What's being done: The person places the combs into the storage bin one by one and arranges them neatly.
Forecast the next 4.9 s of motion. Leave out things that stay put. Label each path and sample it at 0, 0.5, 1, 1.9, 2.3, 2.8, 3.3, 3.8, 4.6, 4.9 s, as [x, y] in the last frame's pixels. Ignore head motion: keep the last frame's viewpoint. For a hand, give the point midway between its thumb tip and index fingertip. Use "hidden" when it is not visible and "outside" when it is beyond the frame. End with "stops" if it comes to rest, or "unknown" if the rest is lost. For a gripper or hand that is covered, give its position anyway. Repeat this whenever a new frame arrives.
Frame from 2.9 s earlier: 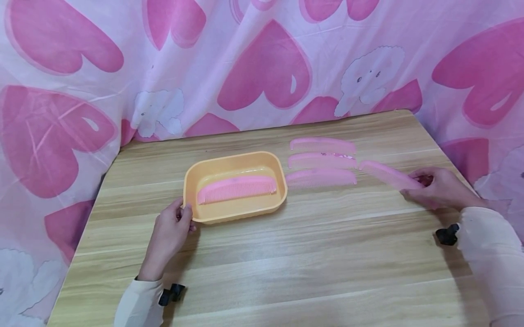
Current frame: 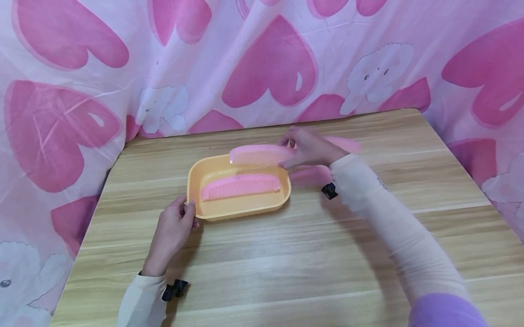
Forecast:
pink plastic comb: [262, 155] [242, 164] [235, 175] [239, 183] stops
right hand: [281, 158] [259, 166] [248, 176] [249, 182] [249, 183] [255, 172] [275, 162] [297, 157] [322, 167] [325, 173]

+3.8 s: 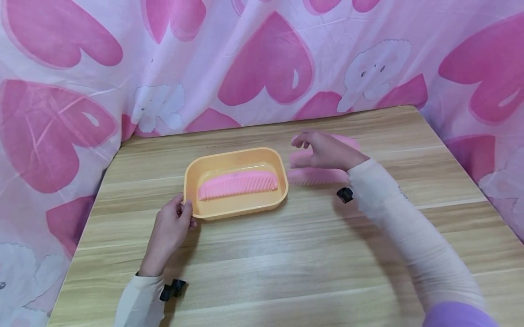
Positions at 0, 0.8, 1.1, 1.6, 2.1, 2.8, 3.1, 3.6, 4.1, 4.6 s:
pink plastic comb: [321, 175] [321, 175] [321, 175] [318, 176] [318, 176] [319, 178] [318, 177] [320, 171] [320, 163] [305, 156]
right hand: [294, 155] [319, 165] [323, 172] [325, 176] [326, 176] [326, 179] [326, 179] [332, 172] [333, 164] [321, 158]

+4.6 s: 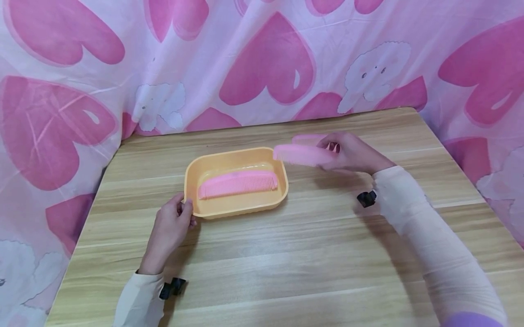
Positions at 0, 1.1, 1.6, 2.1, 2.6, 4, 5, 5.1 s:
pink plastic comb: [307, 156] [251, 161] [238, 168] [237, 177] [237, 181] stops
right hand: [321, 158] [266, 163] [251, 169] [245, 177] [244, 180] [278, 152] [319, 150] [320, 151]

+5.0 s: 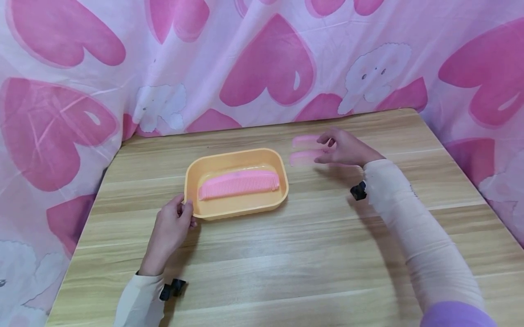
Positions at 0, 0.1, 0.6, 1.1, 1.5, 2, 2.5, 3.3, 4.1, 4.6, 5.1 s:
pink comb with printed spine: [313, 157] [313, 157] [320, 157] [320, 157] [320, 157] [319, 157] [319, 157] [312, 151] [280, 147] [253, 156] [237, 168]
right hand: [319, 151] [320, 152] [325, 157] [327, 160] [328, 161] [327, 162] [327, 163] [321, 156] [294, 152] [268, 161] [249, 171]

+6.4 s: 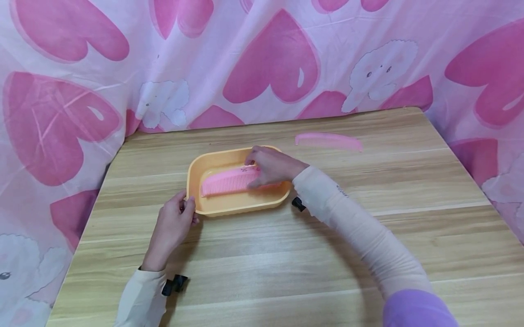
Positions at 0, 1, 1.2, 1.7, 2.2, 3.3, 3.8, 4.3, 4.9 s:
pink plastic comb: [329, 140] [329, 140] [329, 140] [329, 140] [327, 141] [325, 144] [322, 147] [320, 151] [318, 152]
right hand: [247, 177] [289, 150] [300, 148] [326, 145] [337, 143] [337, 149] [334, 153] [332, 157] [331, 157]

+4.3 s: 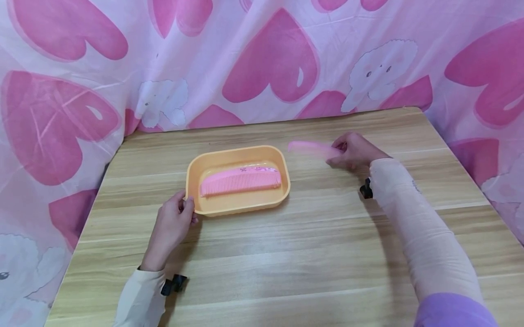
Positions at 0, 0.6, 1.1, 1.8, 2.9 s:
pink plastic comb: [319, 151] [318, 152] [312, 142] [278, 145] hidden
right hand: [332, 156] [331, 157] [327, 149] [297, 152] unknown

